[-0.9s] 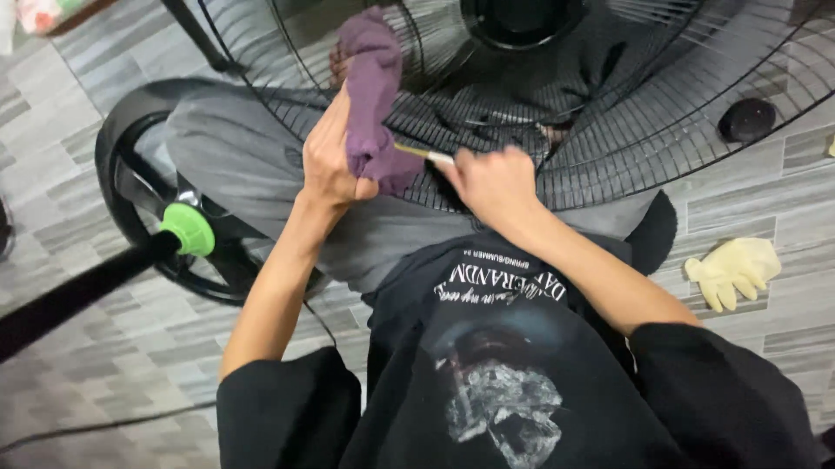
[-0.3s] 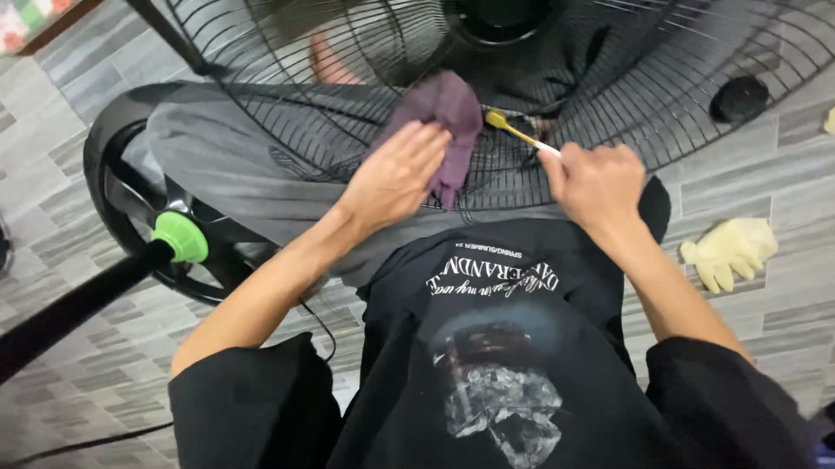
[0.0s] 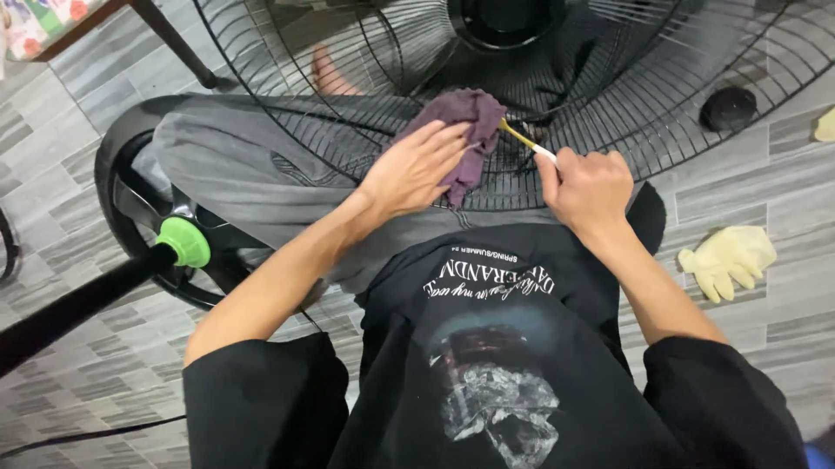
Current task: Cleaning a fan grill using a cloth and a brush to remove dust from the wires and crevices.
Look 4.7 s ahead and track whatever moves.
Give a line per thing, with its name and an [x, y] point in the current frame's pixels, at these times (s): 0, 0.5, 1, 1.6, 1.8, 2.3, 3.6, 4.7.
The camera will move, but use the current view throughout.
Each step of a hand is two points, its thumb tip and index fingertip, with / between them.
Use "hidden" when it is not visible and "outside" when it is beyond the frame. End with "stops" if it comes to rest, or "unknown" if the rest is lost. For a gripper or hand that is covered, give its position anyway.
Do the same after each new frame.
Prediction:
purple cloth: [463, 130] [418, 132] [433, 148] [476, 103] [463, 122] [448, 143] [388, 90] [492, 154]
yellow and white toothbrush: [531, 143] [524, 129] [514, 125] [557, 93] [560, 92] [533, 126] [471, 126] [584, 78]
black wire fan grill: [506, 72] [488, 71] [493, 75] [517, 68] [520, 71] [512, 66] [503, 64] [499, 78]
left hand: [447, 185]/[459, 142] [435, 188]/[435, 146] [444, 202]/[448, 167] [495, 135]/[488, 99] [492, 152]/[487, 122] [486, 184]/[477, 150] [411, 138]/[397, 100] [463, 197]/[495, 166]
right hand: [538, 154]/[567, 176] [537, 143]/[565, 168] [544, 130]/[575, 149] [566, 119]/[592, 139] [566, 114]/[596, 135] [552, 131]/[589, 147] [498, 131]/[529, 143] [611, 81]/[649, 121]

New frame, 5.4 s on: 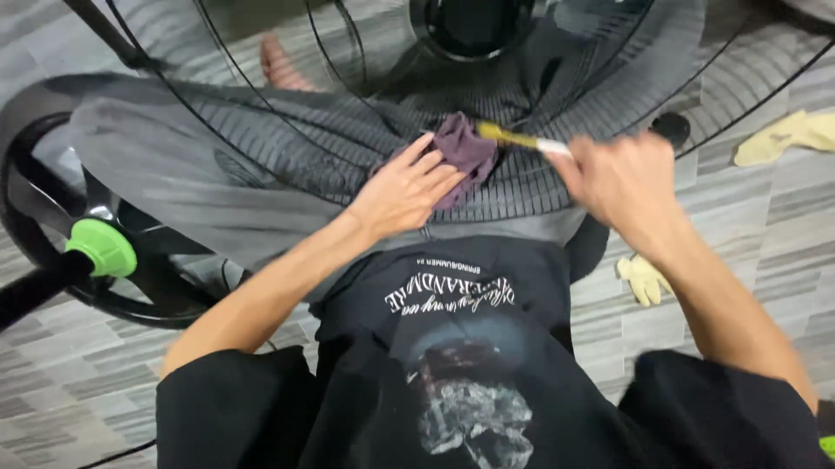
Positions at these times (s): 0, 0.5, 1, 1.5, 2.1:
purple cloth: [453, 156] [441, 155] [385, 119] [386, 121] [395, 117]
yellow and white toothbrush: [528, 141] [577, 112] [492, 160] [506, 169] [503, 129]
black wire fan grill: [470, 78] [448, 73] [469, 75] stops
left hand: [437, 190]/[460, 163] [424, 190]/[435, 167] [389, 168]/[387, 127] [389, 174]/[389, 133] [404, 169]/[405, 134]
right hand: [560, 133]/[601, 161] [596, 117]/[623, 141] [507, 154]/[549, 169] [526, 155]/[569, 177] [519, 141]/[559, 160]

